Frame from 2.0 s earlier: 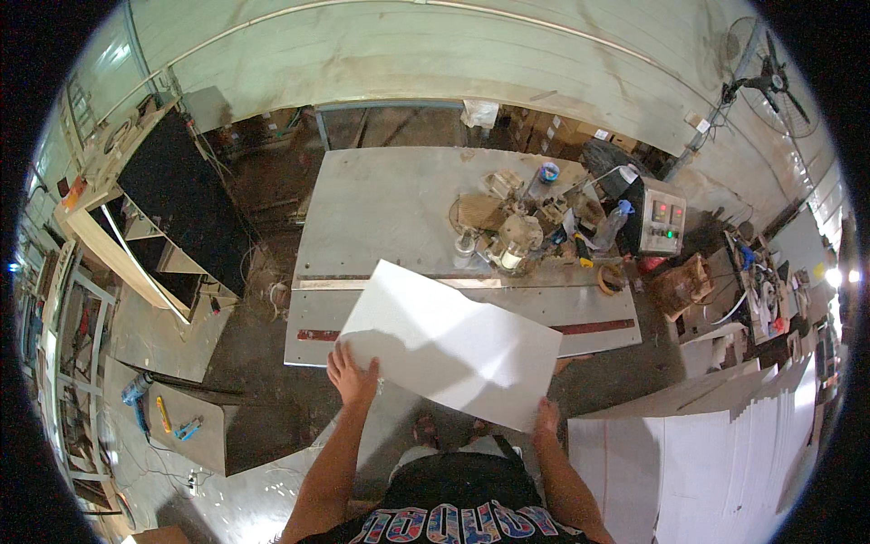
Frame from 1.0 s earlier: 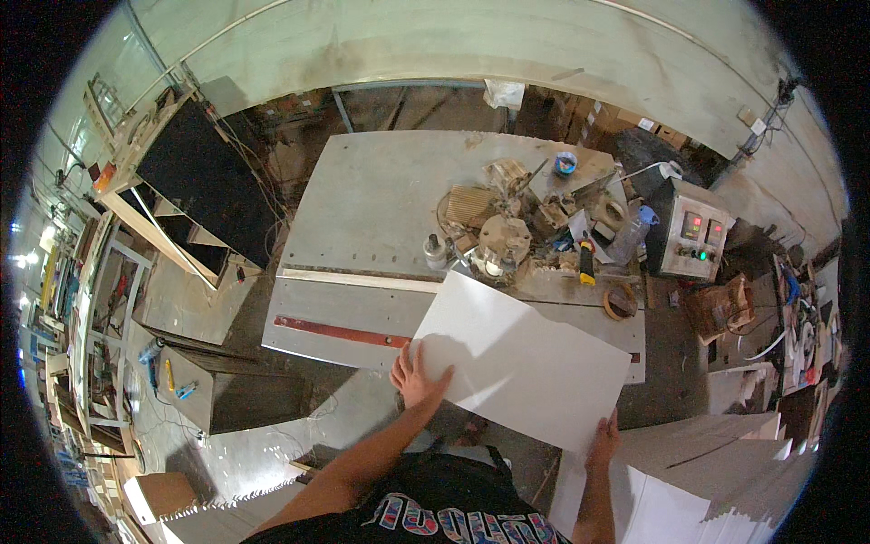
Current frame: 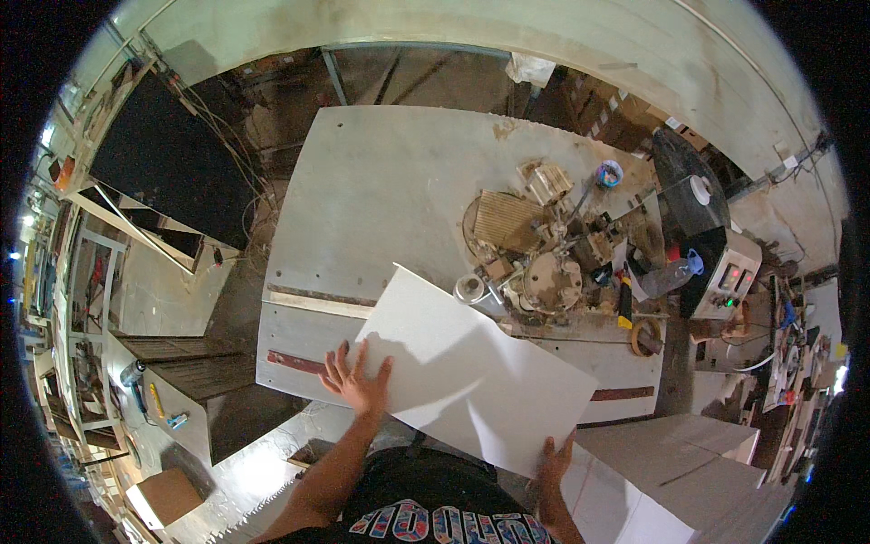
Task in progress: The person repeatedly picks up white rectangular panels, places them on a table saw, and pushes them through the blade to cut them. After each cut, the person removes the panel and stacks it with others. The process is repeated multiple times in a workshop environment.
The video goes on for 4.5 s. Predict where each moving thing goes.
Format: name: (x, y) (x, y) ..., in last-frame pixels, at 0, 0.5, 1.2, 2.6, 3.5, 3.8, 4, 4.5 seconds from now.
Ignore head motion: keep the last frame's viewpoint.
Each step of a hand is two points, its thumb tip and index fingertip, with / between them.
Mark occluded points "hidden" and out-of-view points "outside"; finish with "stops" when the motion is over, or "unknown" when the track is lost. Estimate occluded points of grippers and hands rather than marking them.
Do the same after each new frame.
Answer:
white notched rectangular panel: (469, 370) (439, 352) (405, 339) (341, 312) (282, 416) (266, 500) outside outside
left hand: (391, 363)/(364, 343) (444, 397)/(432, 383) (400, 371)/(390, 364) (253, 328)/(248, 333) (245, 535)/(255, 524) outside outside outside
right hand: (548, 440)/(572, 428) (513, 431)/(550, 419) (455, 437)/(498, 392) (400, 360)/(446, 328) (348, 316)/(363, 307) (295, 405)/(304, 383) (272, 484)/(277, 459) outside

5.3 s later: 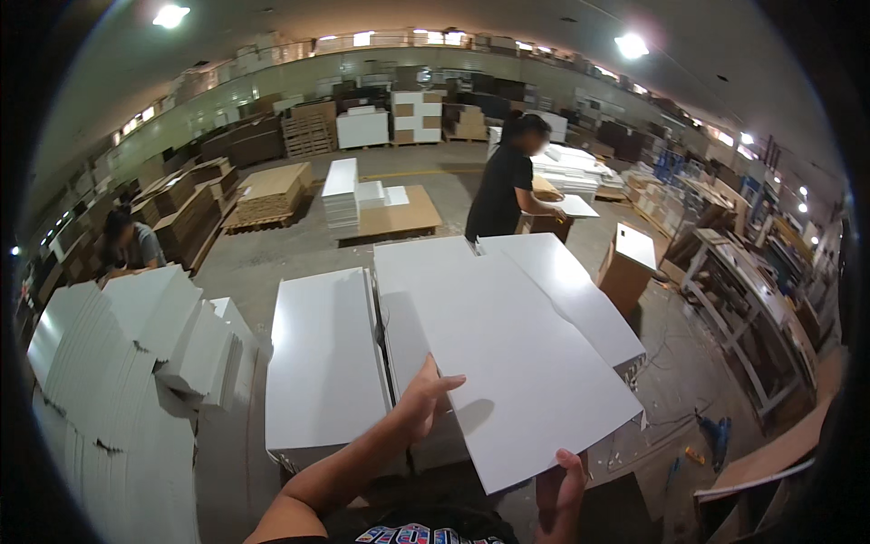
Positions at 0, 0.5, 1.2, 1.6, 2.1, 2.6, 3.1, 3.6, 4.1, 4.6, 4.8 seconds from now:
white notched rectangular panel: (510, 356) (499, 331) (474, 319) (459, 331) (457, 323) (390, 271) (390, 271) (390, 271) (390, 271) (390, 271) hidden
white notched rectangular panel: (57, 326) (57, 326) (57, 326) (57, 326) (57, 326) (57, 326) (57, 326) hidden hidden hidden outside
left hand: (461, 377)/(454, 351) (488, 425)/(459, 386) (451, 424)/(421, 392) (454, 429)/(426, 393) (440, 429)/(428, 395) (437, 418)/(425, 388) (263, 420)/(229, 406) unknown
right hand: (559, 457)/(563, 421) (534, 409)/(534, 393) (500, 396)/(502, 380) (519, 423)/(508, 440) (522, 404)/(517, 411) (517, 396)/(516, 394) (469, 412)/(482, 398) (335, 435)/(335, 419) (280, 493)/(270, 489) outside outside

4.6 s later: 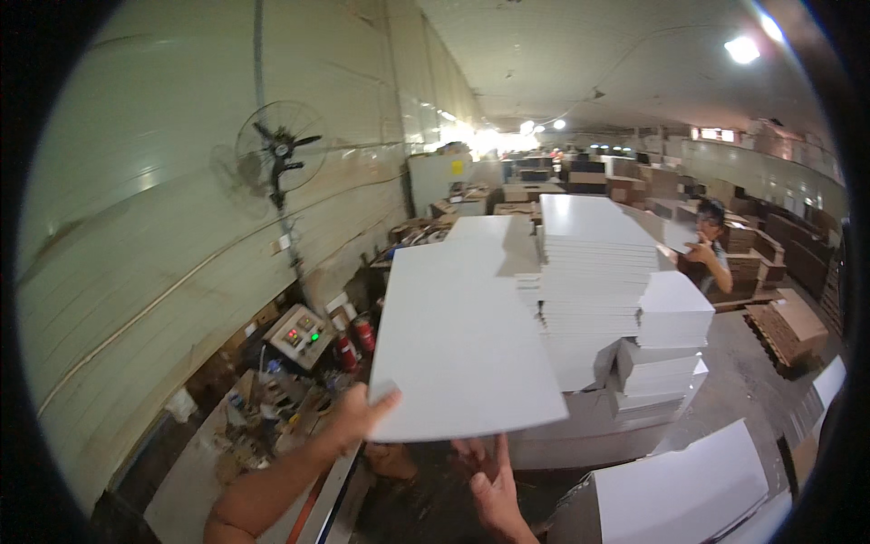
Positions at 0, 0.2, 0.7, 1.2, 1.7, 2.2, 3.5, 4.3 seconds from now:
white notched rectangular panel: (459, 340) (440, 385) (286, 465) outside outside (271, 543) (320, 469) (293, 503)
left hand: (398, 397)/(389, 400) (416, 475)/(405, 468) (282, 514)/(284, 510) outside outside outside (318, 529)/(301, 542) outside
right hand: (478, 461)/(479, 437) (473, 478)/(474, 461) (450, 478)/(449, 468) (355, 508)/(359, 513) (356, 513)/(366, 516) (364, 532)/(372, 536) (399, 432)/(396, 419) (382, 464)/(382, 449)

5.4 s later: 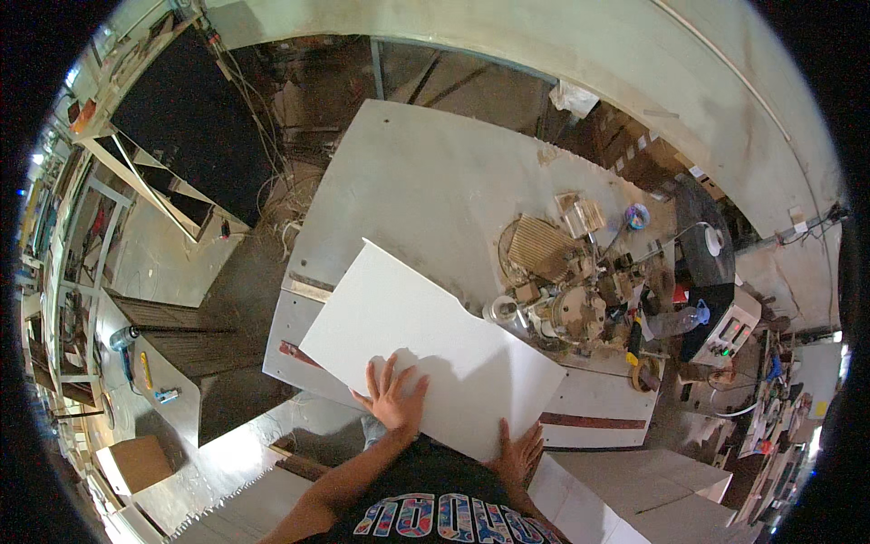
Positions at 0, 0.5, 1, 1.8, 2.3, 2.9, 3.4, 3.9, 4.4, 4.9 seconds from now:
white notched rectangular panel: (428, 354) (400, 339) (374, 336) (334, 313) (431, 331) (467, 373) (461, 385) stops
left hand: (425, 382)/(413, 372) (388, 361)/(370, 348) (306, 326)/(263, 309) (248, 326)/(236, 336) (279, 305)/(288, 293) (339, 318)/(325, 292) (299, 314)/(331, 311) (334, 331)/(324, 310) (299, 318)/(328, 312) (289, 320)/(323, 312)
right hand: (479, 464)/(505, 421) (458, 431)/(477, 403) (429, 427)/(450, 387) (459, 333)/(460, 323) (583, 368)/(574, 349) (610, 409)/(603, 390) (607, 412)/(602, 400) (605, 410)/(599, 406) stops

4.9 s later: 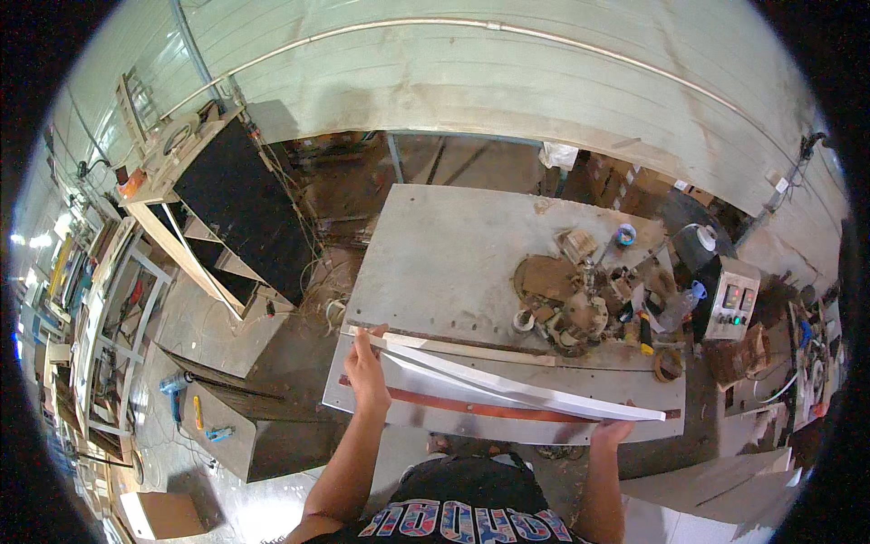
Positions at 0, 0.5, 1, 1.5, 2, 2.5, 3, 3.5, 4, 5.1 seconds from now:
white notched rectangular panel: (500, 389) (502, 387) (502, 386) (497, 384) (547, 396) (578, 393) (584, 425) outside outside hidden
left hand: (358, 330)/(383, 327) (359, 329)/(385, 328) (360, 327)/(386, 327) (359, 328)/(384, 327) (387, 326)/(382, 316) (428, 342)/(418, 324) (417, 345)/(414, 326) (527, 393)/(540, 372) outside outside
right hand: (633, 404)/(628, 403) (636, 404)/(630, 398) (635, 404)/(629, 395) (633, 407)/(625, 397) (615, 399)/(609, 393) (612, 393)/(603, 386) (638, 466)/(631, 452) outside unknown

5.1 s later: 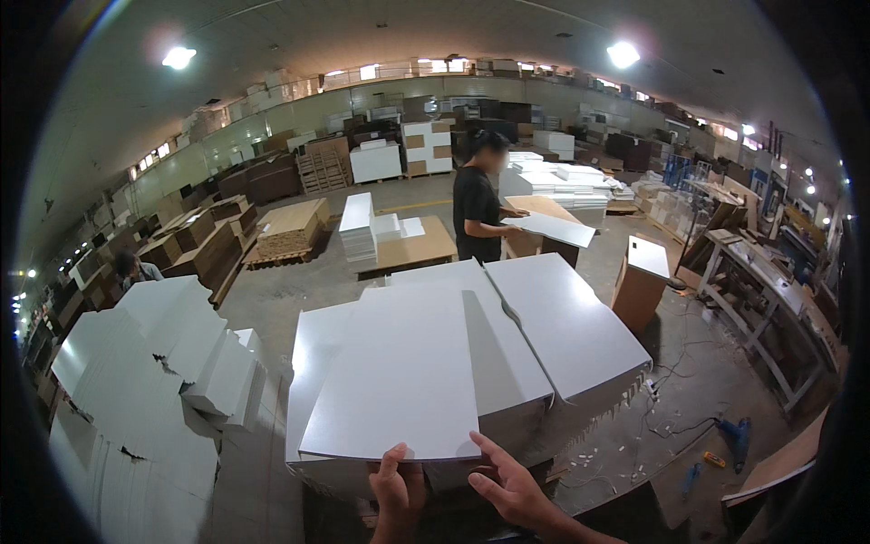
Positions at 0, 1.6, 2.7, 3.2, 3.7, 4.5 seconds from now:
white notched rectangular panel: (398, 367) (453, 332) (434, 338) stops
left hand: (405, 452)/(400, 448) (432, 440)/(409, 404) (457, 434)/(444, 423) (455, 536)/(459, 538) outside outside
right hand: (473, 475)/(476, 436) (539, 408)/(534, 378) (522, 414)/(513, 399) (449, 539)/(424, 536) outside outside

